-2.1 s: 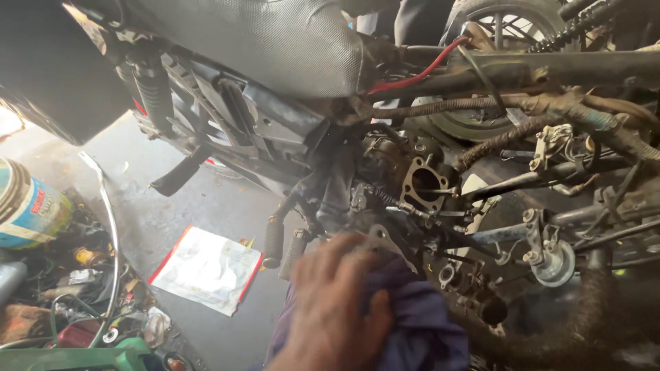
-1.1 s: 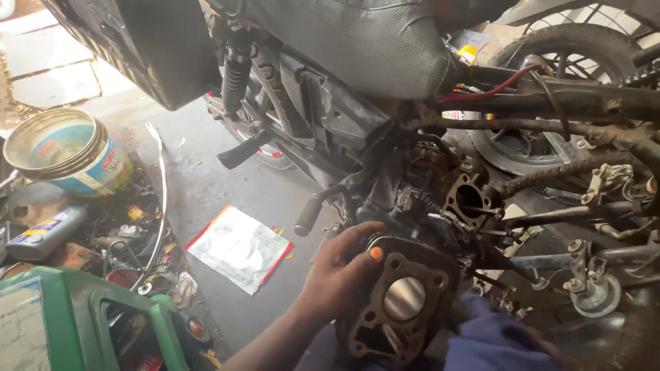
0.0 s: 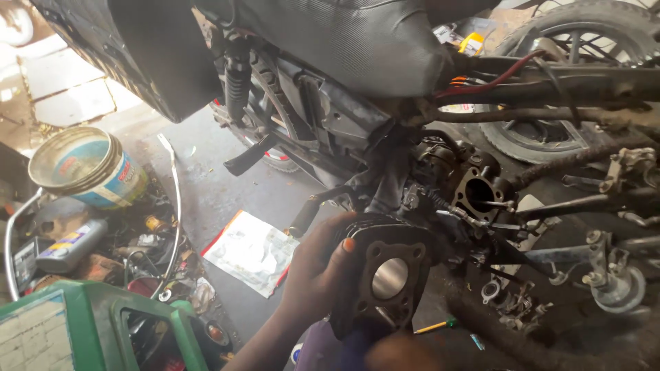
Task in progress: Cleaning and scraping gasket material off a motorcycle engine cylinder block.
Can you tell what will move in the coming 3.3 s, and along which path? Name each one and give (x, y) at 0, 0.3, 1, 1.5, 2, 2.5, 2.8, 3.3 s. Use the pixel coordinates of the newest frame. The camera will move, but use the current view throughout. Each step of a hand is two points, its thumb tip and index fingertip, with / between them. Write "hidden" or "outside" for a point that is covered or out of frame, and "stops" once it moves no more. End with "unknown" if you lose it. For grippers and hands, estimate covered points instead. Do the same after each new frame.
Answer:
black finned engine cylinder block: (386, 276) (384, 281) (389, 272) (388, 284) (378, 282) (385, 283) (361, 272) (362, 284)
purple cloth rag: hidden hidden hidden hidden hidden (443, 310) (418, 300) (412, 265)
left hand: (350, 241)/(352, 216) (346, 248)/(348, 222) (362, 264)/(354, 228) (355, 259)/(351, 228) (348, 249)/(344, 222) (361, 272)/(346, 232) (328, 258)/(337, 237) (326, 263)/(329, 242)

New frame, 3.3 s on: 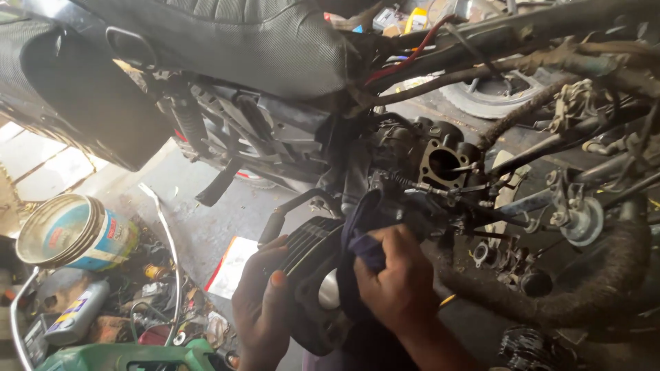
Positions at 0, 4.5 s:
left hand: (277, 273)/(282, 251) (300, 242)/(297, 233)

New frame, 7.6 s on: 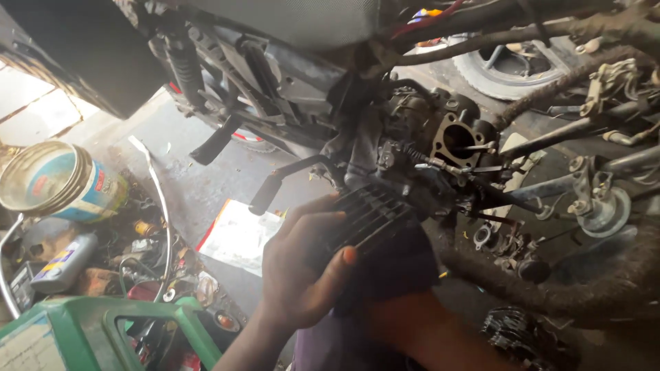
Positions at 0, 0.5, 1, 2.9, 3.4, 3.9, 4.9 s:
black finned engine cylinder block: (366, 232) (367, 254) (353, 246) (410, 286) (341, 263) (333, 257) (357, 256)
purple cloth rag: hidden hidden (435, 308) hidden (411, 314) (393, 314) (351, 314)
left hand: (352, 248)/(338, 217) (346, 286)/(332, 244) (323, 243)/(323, 215) (361, 291)/(423, 232) (280, 263)/(348, 245) (328, 259)/(324, 203) (339, 267)/(339, 211)

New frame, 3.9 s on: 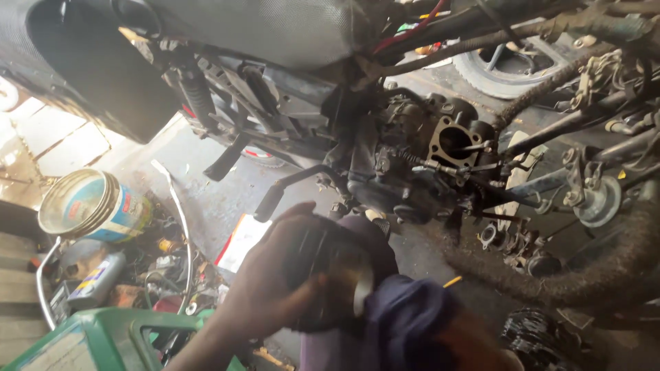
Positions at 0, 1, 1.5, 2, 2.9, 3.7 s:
black finned engine cylinder block: (325, 273) (348, 271) (343, 281) (328, 239) (364, 285) (335, 280)
purple cloth rag: (396, 324) (351, 327) (415, 355) (339, 315) (385, 338) (446, 360)
left hand: (320, 275)/(313, 220) (329, 283)/(329, 226) (312, 272)/(318, 223) (336, 281)/(342, 231) (357, 306)/(378, 257) (316, 269)/(326, 222)

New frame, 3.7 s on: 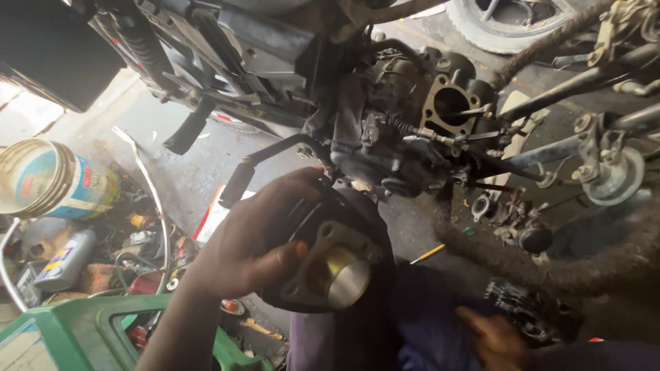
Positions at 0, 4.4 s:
black finned engine cylinder block: (325, 258) (306, 268)
purple cloth rag: (433, 319) (390, 324)
left hand: (302, 247)/(313, 190) (262, 274)/(280, 217)
right hand: (459, 355)/(458, 344) outside/(334, 324)

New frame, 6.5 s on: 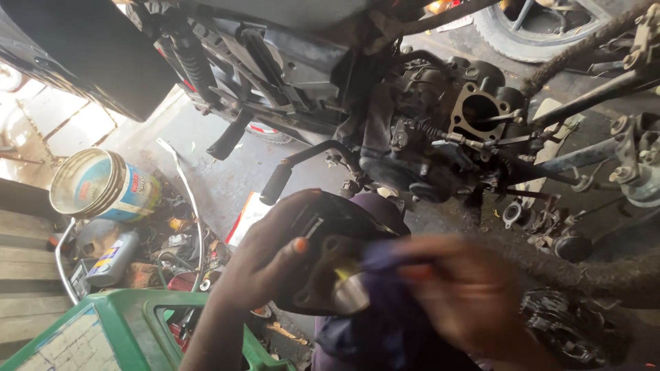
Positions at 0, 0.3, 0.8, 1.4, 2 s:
black finned engine cylinder block: (325, 258) (334, 237) (337, 253) (329, 246) (335, 248)
purple cloth rag: (387, 309) (411, 255) (367, 322) (389, 303) (390, 298)
left hand: (301, 239)/(312, 193) (324, 236)/(331, 190) (328, 237)/(338, 191) (305, 222)/(318, 187) (300, 222)/(309, 186)
right hand: (409, 271)/(399, 260) (332, 325)/(324, 310) (373, 276)/(358, 259) (380, 245)/(379, 236) (403, 253)/(411, 233)

